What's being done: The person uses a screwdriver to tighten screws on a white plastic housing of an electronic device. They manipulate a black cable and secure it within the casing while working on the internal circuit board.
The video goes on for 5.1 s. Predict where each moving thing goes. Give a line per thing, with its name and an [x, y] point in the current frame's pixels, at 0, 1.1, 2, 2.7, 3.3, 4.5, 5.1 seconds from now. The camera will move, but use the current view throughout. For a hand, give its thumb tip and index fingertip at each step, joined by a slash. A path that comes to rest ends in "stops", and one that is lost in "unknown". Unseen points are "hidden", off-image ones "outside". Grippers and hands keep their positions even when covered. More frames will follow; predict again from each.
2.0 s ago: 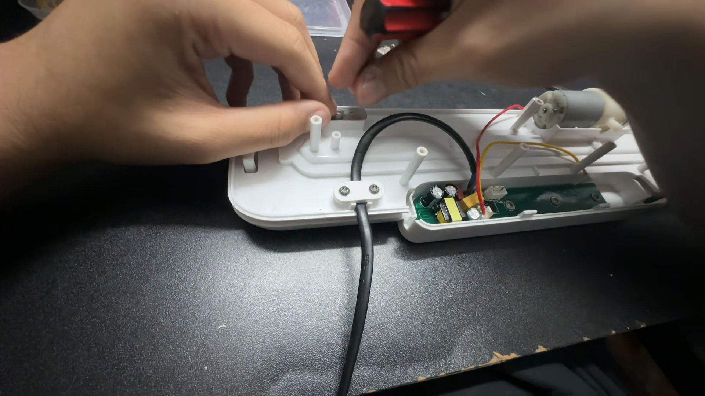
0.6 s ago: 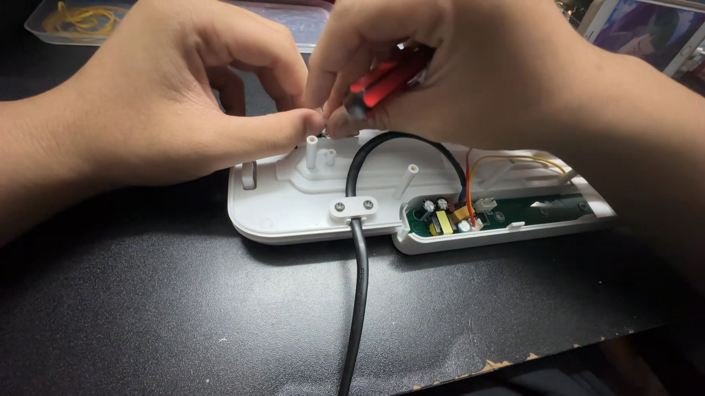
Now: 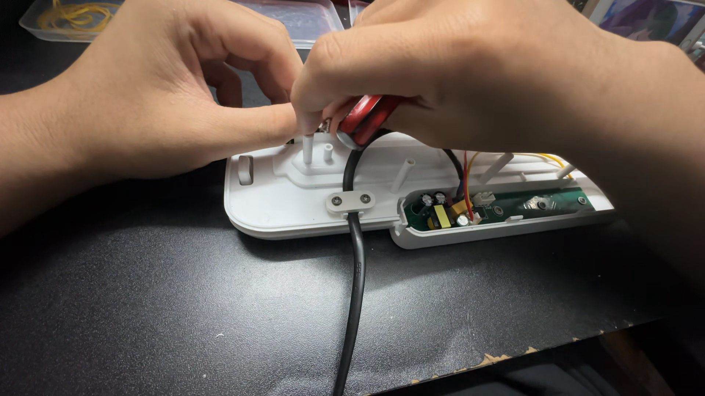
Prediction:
red and black screwdriver: [367, 117] [387, 97] [383, 101] [386, 94] [378, 108] [386, 115] [384, 82]
left hand: [311, 121]/[306, 125] [297, 127]/[301, 112] [297, 123]/[296, 118] [299, 123]/[297, 116] [291, 126]/[290, 115] [302, 127]/[299, 125] [297, 127]/[291, 116]
right hand: [352, 101]/[324, 124] [350, 96]/[331, 102] [342, 93]/[339, 110] [344, 94]/[342, 112] [327, 98]/[330, 113] [334, 124]/[340, 123] [344, 125]/[335, 113]

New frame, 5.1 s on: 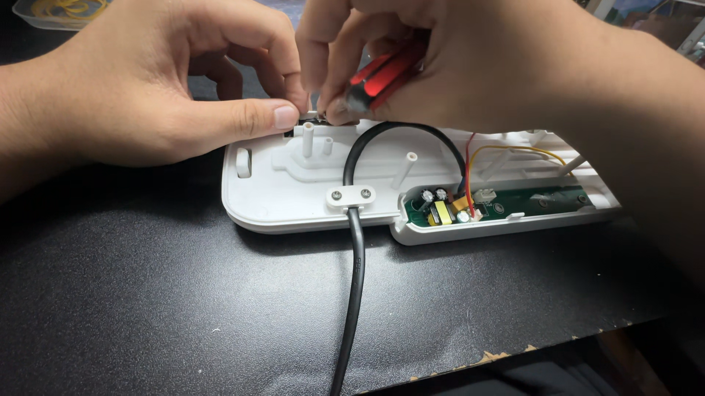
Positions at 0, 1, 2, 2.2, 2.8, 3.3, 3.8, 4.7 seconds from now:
red and black screwdriver: [386, 75] [398, 55] [398, 52] [382, 48] [365, 44] [356, 42] [354, 42] [353, 29]
small black plastic latch: [310, 119] [312, 115] [330, 118] [328, 115] [328, 109] [328, 109] [327, 110] [327, 115]
left hand: [296, 120]/[291, 109] [301, 105]/[302, 108] [326, 121]/[322, 124] [325, 121]/[322, 123] [318, 115]/[333, 111] [317, 114]/[333, 106] [316, 113]/[330, 109] [320, 117]/[330, 120]
right hand: [344, 119]/[335, 106] [340, 102]/[337, 109] [353, 84]/[342, 96] unknown

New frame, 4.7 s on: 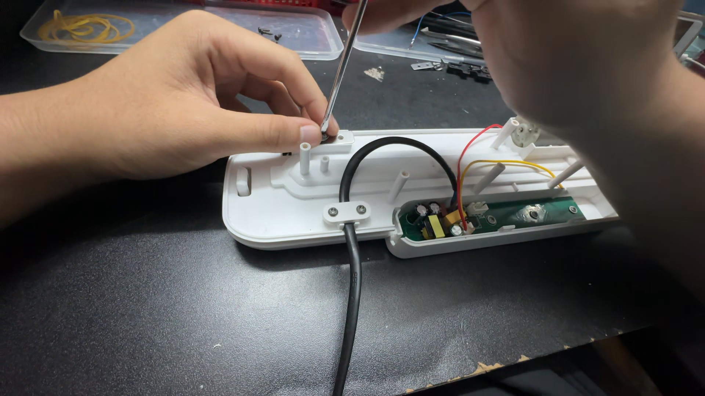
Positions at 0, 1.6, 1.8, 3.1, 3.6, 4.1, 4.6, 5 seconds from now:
red and black screwdriver: [350, 46] [309, 42] [324, 39] hidden [418, 72] [420, 85] [414, 87] [416, 92]
small black plastic latch: [326, 137] [332, 137] [331, 139] [328, 146] [319, 151] [319, 148] stops
left hand: [319, 140]/[329, 142] [321, 146]/[315, 157] [327, 151]/[325, 147] [322, 141]/[319, 146] [303, 153]/[323, 153] [308, 151]/[329, 146] [309, 146]/[325, 140] [309, 151]/[314, 134]
right hand: [500, 36]/[508, 41] [547, 47]/[559, 68] [546, 43]/[557, 67] unknown

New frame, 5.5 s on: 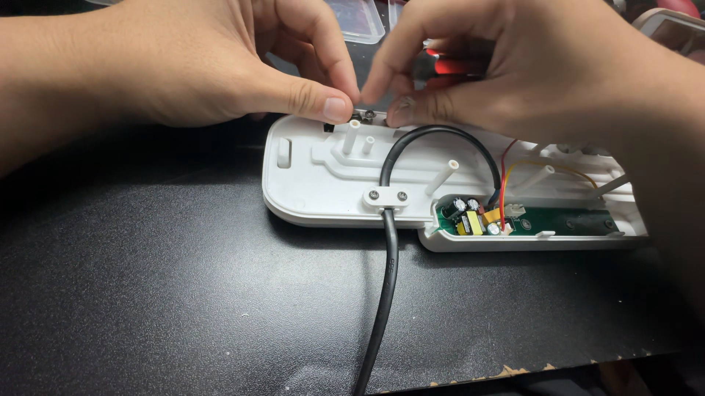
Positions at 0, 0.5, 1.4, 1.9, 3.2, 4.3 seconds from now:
red and black screwdriver: [454, 64] [444, 68] [433, 65] [429, 64] outside outside
left hand: [344, 119]/[351, 104] [346, 118]/[354, 104] [353, 117]/[360, 114] [355, 119]/[353, 113] [356, 123]/[352, 118] [353, 122]/[367, 122]
right hand: [384, 125]/[374, 103] [379, 114]/[377, 102] [388, 111]/[388, 106] [382, 113]/[388, 106] outside outside

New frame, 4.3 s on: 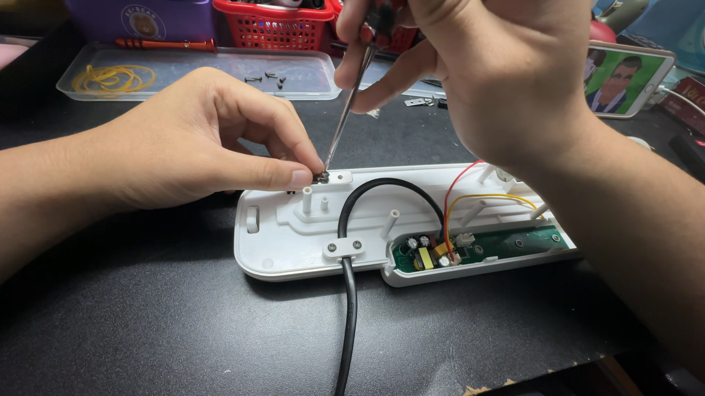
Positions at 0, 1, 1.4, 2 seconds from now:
red and black screwdriver: [367, 57] [360, 64] [357, 62] [356, 77]
right hand: outside/[369, 9] outside/[360, 12] outside/[360, 8] [355, 14]/[348, 27]

